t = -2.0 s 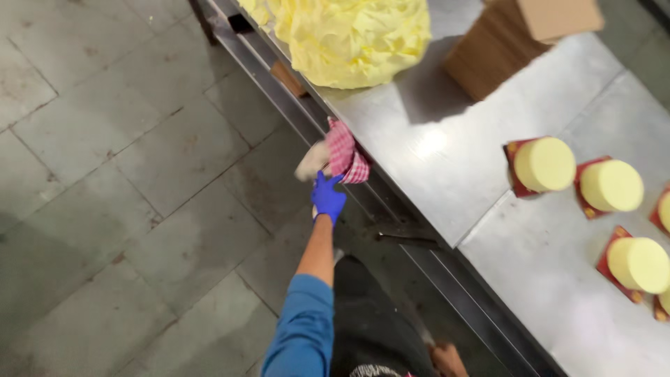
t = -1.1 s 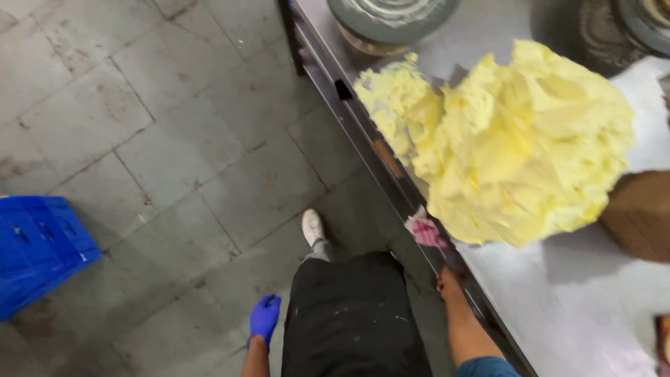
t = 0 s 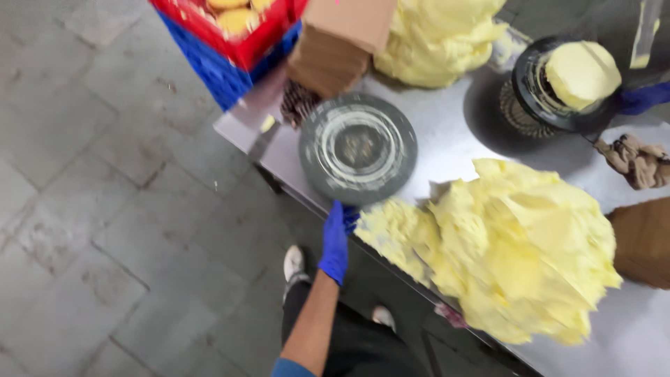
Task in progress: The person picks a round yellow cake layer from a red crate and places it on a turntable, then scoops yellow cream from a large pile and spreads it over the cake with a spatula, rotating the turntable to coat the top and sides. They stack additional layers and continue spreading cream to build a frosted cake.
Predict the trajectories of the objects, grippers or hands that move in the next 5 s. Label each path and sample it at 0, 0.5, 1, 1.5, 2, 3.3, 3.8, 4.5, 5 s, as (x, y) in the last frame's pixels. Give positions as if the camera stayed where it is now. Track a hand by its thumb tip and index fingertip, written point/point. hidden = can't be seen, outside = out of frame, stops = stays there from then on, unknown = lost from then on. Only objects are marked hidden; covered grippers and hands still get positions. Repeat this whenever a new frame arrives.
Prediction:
long metal spatula: (430, 354) (419, 297) (408, 236) (384, 206) (314, 44) (197, 26) (223, 55) (230, 66) (222, 58)
left hand: (337, 205)/(350, 207) (330, 104)/(335, 115) (380, 270)/(379, 280) (272, 198)/(278, 200) (225, 136)/(232, 142) (196, 35)/(206, 37) (222, 67)/(231, 70) (230, 78)/(236, 81) (221, 78)/(233, 81)

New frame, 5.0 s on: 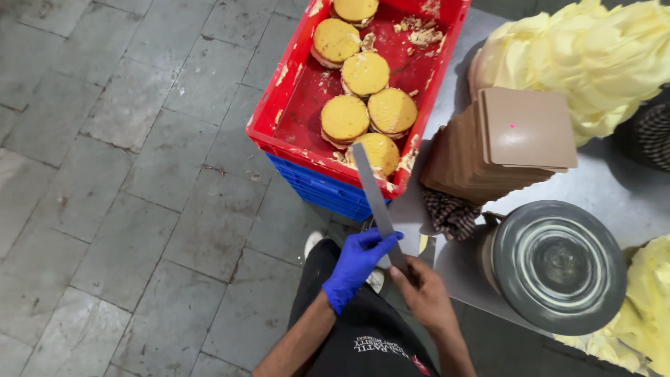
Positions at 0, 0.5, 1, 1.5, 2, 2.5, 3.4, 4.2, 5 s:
long metal spatula: (383, 218) (411, 180) (389, 204) (383, 211) (386, 212) (384, 215) (386, 220) (380, 219) (382, 228)
round yellow layered cake: (344, 119) (344, 119) (344, 119) (350, 127) (349, 130) (349, 134) (351, 137) (352, 137) (335, 106)
left hand: (392, 242)/(399, 237) (334, 184)/(345, 186) (337, 121)/(334, 128) (346, 122)/(347, 131) (349, 130)/(344, 132) (352, 128)/(352, 132) (358, 133)/(359, 136) (357, 134)/(359, 136) (327, 115)/(329, 114)
right hand: (396, 268)/(394, 256) (399, 223)/(402, 226) (371, 239)/(378, 241) (365, 243)/(372, 246) (366, 245)/(373, 247) (363, 248)/(371, 250) (363, 251)/(368, 254) (358, 250)/(363, 252) (359, 259)/(363, 261)

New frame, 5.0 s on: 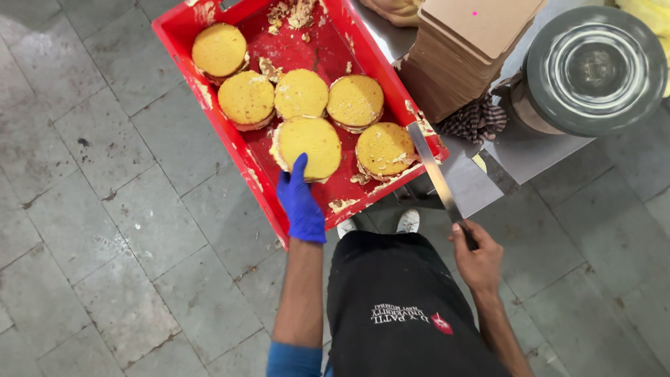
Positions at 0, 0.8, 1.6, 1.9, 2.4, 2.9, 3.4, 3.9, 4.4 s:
long metal spatula: (442, 185) (654, 160) outside outside (669, 119) (630, 98) (644, 113) (648, 130) (664, 144)
round yellow layered cake: (308, 148) (605, 65) (633, 53) stops
dark checked cloth: (474, 120) (474, 120) (469, 113) (452, 124) (460, 122) (469, 122) stops
left hand: (303, 158)/(298, 154) (586, 80)/(563, 76) (482, 135)/(478, 110) (471, 126)/(467, 120) (474, 124)/(473, 113) (536, 137)/(525, 137) (544, 146)/(539, 147) (496, 133)/(495, 136) (509, 136)/(498, 136)
right hand: (457, 226)/(458, 222) (639, 208)/(632, 207) outside outside outside (664, 128)/(654, 115) outside/(666, 128) outside outside

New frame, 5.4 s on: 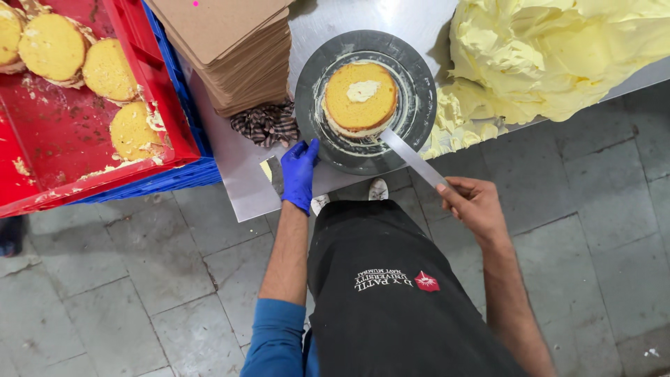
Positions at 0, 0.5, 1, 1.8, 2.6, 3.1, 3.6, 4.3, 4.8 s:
long metal spatula: (427, 173) (431, 168) (431, 163) (428, 176) (425, 185) (425, 140) (436, 150) (408, 115) (417, 97)
left hand: (316, 141)/(316, 149) (312, 138)/(314, 139) (356, 176)/(356, 178) (317, 152)/(322, 154) (319, 152)/(323, 154) (307, 138)/(311, 139) (328, 135)/(292, 110) (364, 93)/(332, 71) (387, 157)/(393, 158)
right hand: (440, 187)/(437, 182) (446, 185)/(444, 177) (447, 202)/(446, 185) (442, 218)/(442, 200) (445, 230)/(444, 211) (436, 200)/(445, 176) (438, 202)/(443, 182) (413, 156)/(416, 137) (454, 111)/(438, 94)

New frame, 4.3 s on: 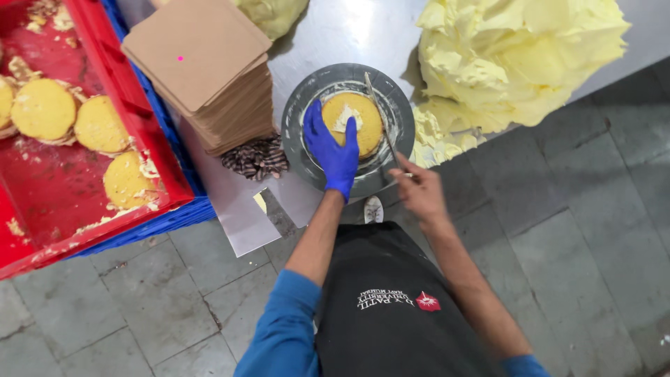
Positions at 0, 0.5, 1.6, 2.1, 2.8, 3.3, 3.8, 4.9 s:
long metal spatula: (388, 136) (393, 120) (334, 141) (258, 211) (189, 149) (143, 106) (234, 82) (426, 196)
grey cake turntable: (349, 131) (350, 127) (326, 143) (326, 143) (326, 150) (322, 153) (345, 139) (352, 129)
left hand: (345, 120)/(312, 103) (374, 178)/(380, 177) (198, 209)/(242, 160) (197, 203)/(225, 143) (346, 158)/(349, 157) (326, 156)/(331, 150) (327, 173)/(330, 169) (305, 188)/(310, 181)
right hand: (398, 174)/(399, 155) (430, 130)/(412, 116) (359, 143)/(332, 133) (293, 240)/(291, 242) (142, 117)/(118, 101) (179, 110)/(143, 99) (298, 96)/(268, 88) (447, 207)/(448, 205)

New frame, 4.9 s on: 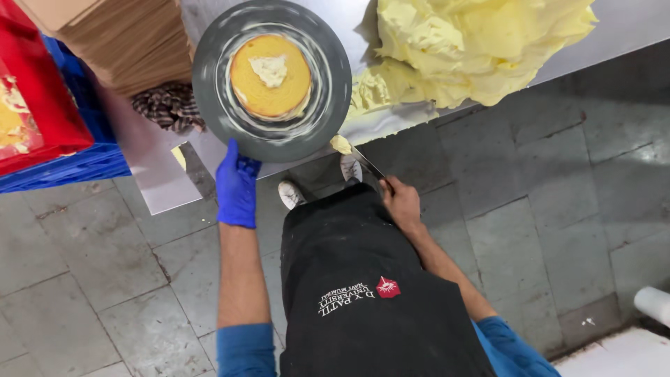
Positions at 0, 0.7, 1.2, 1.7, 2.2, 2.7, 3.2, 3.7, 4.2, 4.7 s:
long metal spatula: (367, 165) (430, 122) (405, 155) (333, 81) (497, 89) (491, 105) (392, 66) (430, 102) (445, 101) (326, 102)
left hand: (231, 144)/(240, 137) (283, 155)/(293, 145) (247, 154)/(255, 147) (227, 128)/(233, 130) (294, 161)/(305, 157) (247, 155)/(259, 149) (240, 144)/(250, 142) (295, 160)/(301, 162) (246, 152)/(259, 151) (241, 143)/(245, 141)
right hand: (386, 180)/(389, 177) (435, 142)/(435, 132) (419, 162)/(414, 163) (372, 118)/(371, 95) (499, 123)/(501, 115) (495, 115)/(487, 114) (428, 108)/(428, 84) (438, 123)/(436, 114) (455, 117)/(446, 118) (364, 134)/(360, 111)

